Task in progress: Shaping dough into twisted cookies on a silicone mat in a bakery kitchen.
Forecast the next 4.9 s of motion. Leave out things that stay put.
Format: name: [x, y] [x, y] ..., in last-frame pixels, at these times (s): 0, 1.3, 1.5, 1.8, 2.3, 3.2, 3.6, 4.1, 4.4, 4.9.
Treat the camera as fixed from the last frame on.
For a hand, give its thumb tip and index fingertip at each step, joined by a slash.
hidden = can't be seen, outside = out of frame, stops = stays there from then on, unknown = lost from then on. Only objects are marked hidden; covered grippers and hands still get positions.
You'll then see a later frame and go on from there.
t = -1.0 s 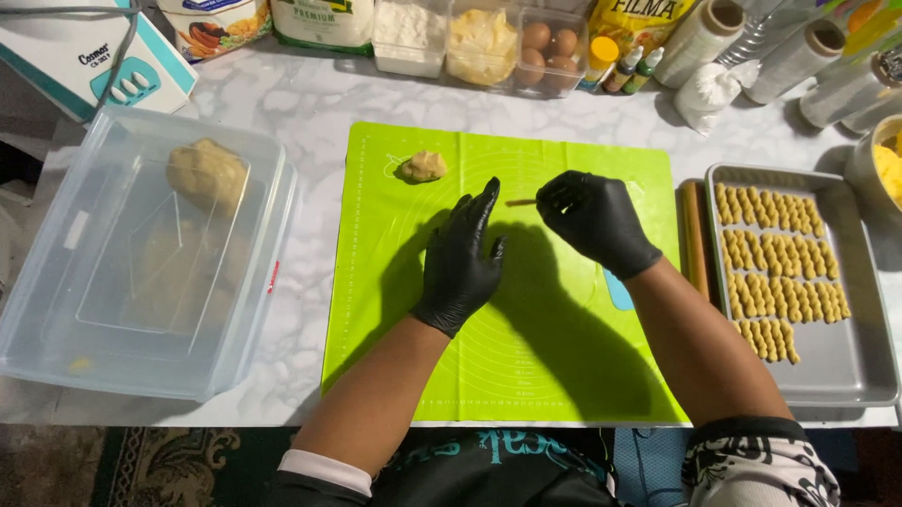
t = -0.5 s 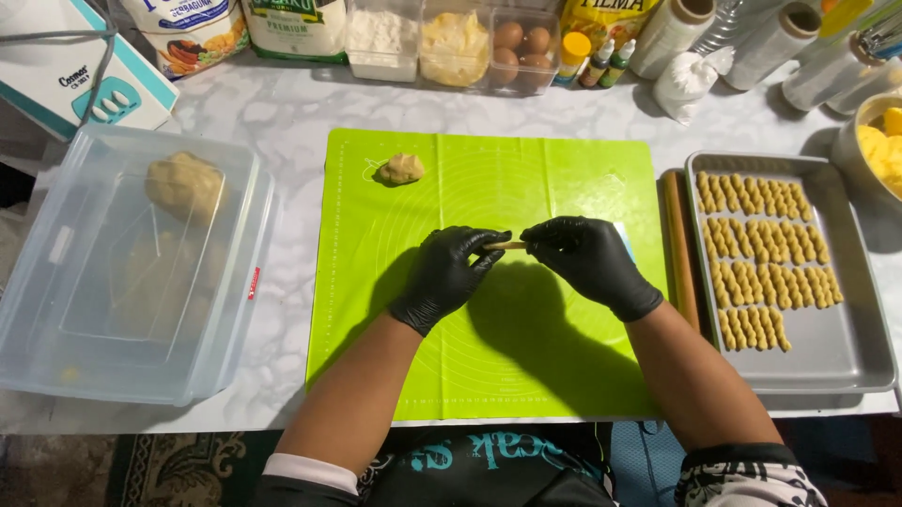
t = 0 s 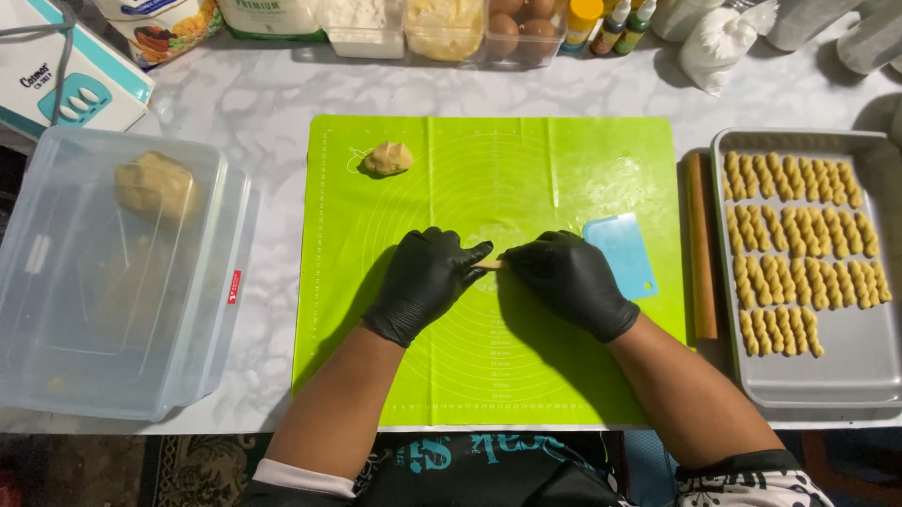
left hand: [484, 266]/[490, 251] [477, 270]/[470, 265] [475, 265]/[465, 266] [473, 263]/[463, 268] [482, 264]/[476, 271] [478, 266]/[471, 274] [478, 262]/[471, 275] [473, 264]/[472, 269] [480, 266]/[480, 266] [480, 268]/[480, 266]
right hand: [517, 271]/[511, 259] [487, 273]/[487, 265] [484, 270]/[486, 268] [493, 267]/[497, 266] [494, 269]/[497, 271] [506, 269]/[501, 268] [508, 268]/[502, 268] [514, 268]/[510, 269] [517, 266]/[517, 270] [526, 266]/[524, 267]

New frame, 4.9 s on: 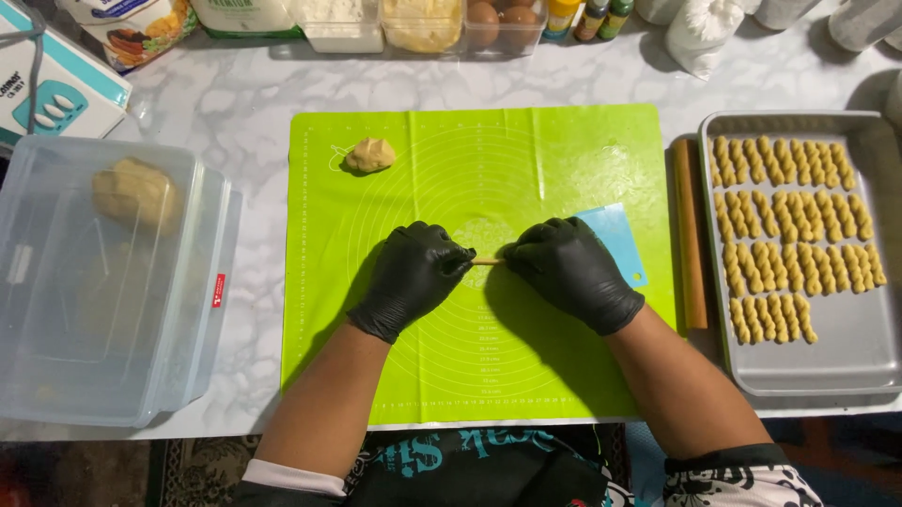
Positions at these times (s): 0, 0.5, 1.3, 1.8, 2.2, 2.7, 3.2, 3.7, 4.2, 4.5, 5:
left hand: [464, 264]/[463, 262] [460, 266]/[458, 259] [459, 267]/[454, 264] [467, 265]/[462, 263] [467, 262]/[462, 268] [479, 262]/[464, 267] [484, 261]/[460, 267] [460, 262]/[456, 268] [451, 262]/[446, 266] stops
right hand: [510, 259]/[509, 261] [517, 262]/[516, 265] [507, 266]/[501, 261] [495, 266]/[496, 260] [489, 266]/[489, 266] [490, 265]/[491, 262] [484, 268]/[486, 265] [491, 261]/[488, 260] [501, 261]/[496, 262] [517, 262]/[515, 260] [517, 264]/[515, 262]

